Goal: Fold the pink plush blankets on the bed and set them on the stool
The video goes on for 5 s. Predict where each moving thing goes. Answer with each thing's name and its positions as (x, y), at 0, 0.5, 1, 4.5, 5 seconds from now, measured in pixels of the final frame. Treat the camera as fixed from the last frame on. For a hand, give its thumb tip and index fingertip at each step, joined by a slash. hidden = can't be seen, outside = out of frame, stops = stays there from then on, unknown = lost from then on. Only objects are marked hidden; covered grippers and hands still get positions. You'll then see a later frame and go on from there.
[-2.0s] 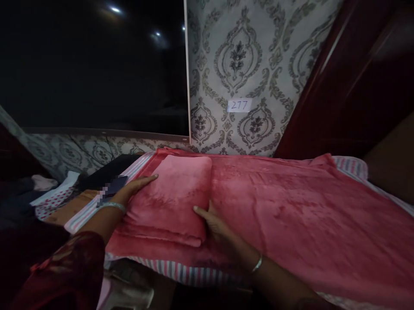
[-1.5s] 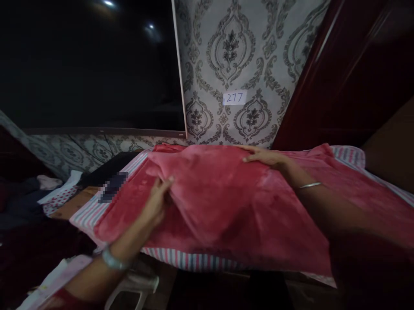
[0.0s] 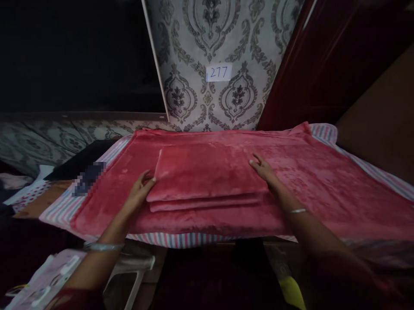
left hand: (160, 178)/(153, 171) (160, 197)/(162, 181) (146, 185)/(152, 177) (170, 147)/(168, 152) (163, 163)/(160, 162)
right hand: (246, 158)/(251, 153) (253, 187)/(258, 169) unknown

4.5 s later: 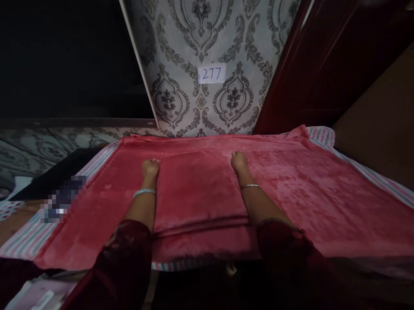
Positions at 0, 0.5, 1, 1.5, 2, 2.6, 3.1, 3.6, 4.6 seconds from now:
folded pink plush blanket: (197, 189) (199, 188) (201, 187) (199, 187) (197, 187) (198, 188) (193, 190) (206, 191) (201, 190)
left hand: (161, 156)/(159, 161) (152, 177)/(149, 175) (147, 206)/(144, 194) (146, 244)/(136, 229) (140, 230)/(145, 217) (140, 232)/(141, 219) unknown
right hand: (232, 153)/(231, 154) (246, 176)/(246, 165) (255, 193)/(253, 181) (263, 221)/(267, 205) (265, 215)/(255, 199) (277, 212)/(265, 202) (269, 215)/(264, 214) unknown

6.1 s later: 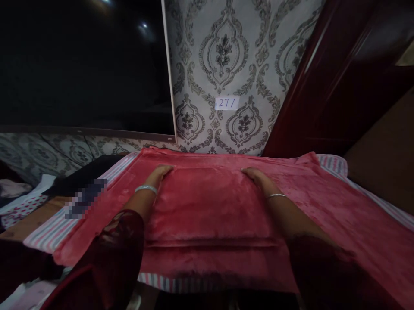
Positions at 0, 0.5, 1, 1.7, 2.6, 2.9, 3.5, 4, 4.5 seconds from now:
right hand: (238, 165)/(240, 167) (243, 172)/(243, 173) (238, 166)/(242, 161) (216, 182)/(215, 174) (234, 202)/(236, 188) (234, 202)/(236, 189) (219, 219)/(215, 205) (218, 219)/(214, 205) (218, 170)/(217, 164)

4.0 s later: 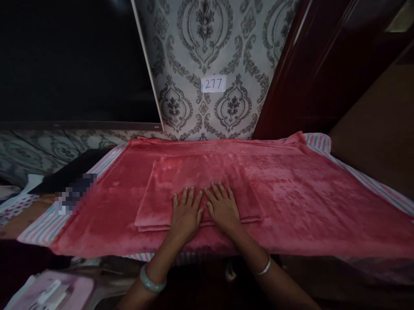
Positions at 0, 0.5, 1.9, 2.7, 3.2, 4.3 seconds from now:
left hand: (201, 208)/(201, 193) (195, 163)/(190, 154) (182, 164)/(176, 158) (184, 167)/(177, 158) (203, 202)/(202, 187) (172, 204)/(171, 190)
right hand: (208, 202)/(204, 189) (206, 157)/(205, 150) (218, 163)/(220, 157) (218, 167)/(219, 159) (209, 198)/(208, 185) (234, 202)/(230, 189)

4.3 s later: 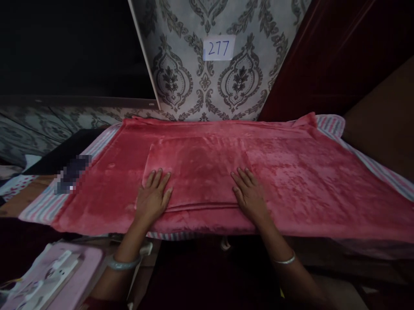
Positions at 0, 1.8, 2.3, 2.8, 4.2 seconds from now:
folded pink plush blanket: (197, 172) (204, 179) (206, 182) (206, 178) (205, 178)
right hand: (233, 187)/(230, 174) (242, 136)/(237, 143) (235, 142)/(238, 145) (240, 137)/(243, 137) (221, 169)/(222, 154)

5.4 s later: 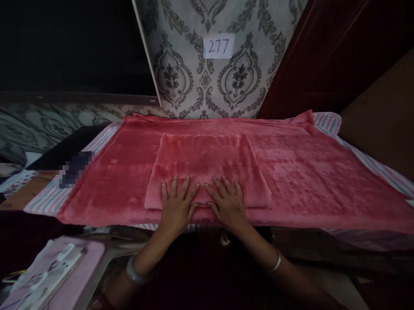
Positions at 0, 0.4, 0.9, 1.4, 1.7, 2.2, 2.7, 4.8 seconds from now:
folded pink plush blanket: (207, 171) (207, 171) (207, 171) (207, 171) (207, 171) (207, 171) (207, 171) (211, 91)
left hand: (196, 202)/(198, 184) (195, 201)/(198, 184) (175, 195)/(171, 180) (176, 167)/(175, 157) (196, 146)/(190, 135) (196, 147)/(189, 140) unknown
right hand: (209, 200)/(204, 184) (209, 200)/(204, 185) (241, 194)/(237, 181) (239, 171)/(235, 162) (213, 143)/(216, 133) (210, 148)/(214, 141) (212, 146)/(215, 138) (280, 101)/(295, 72)

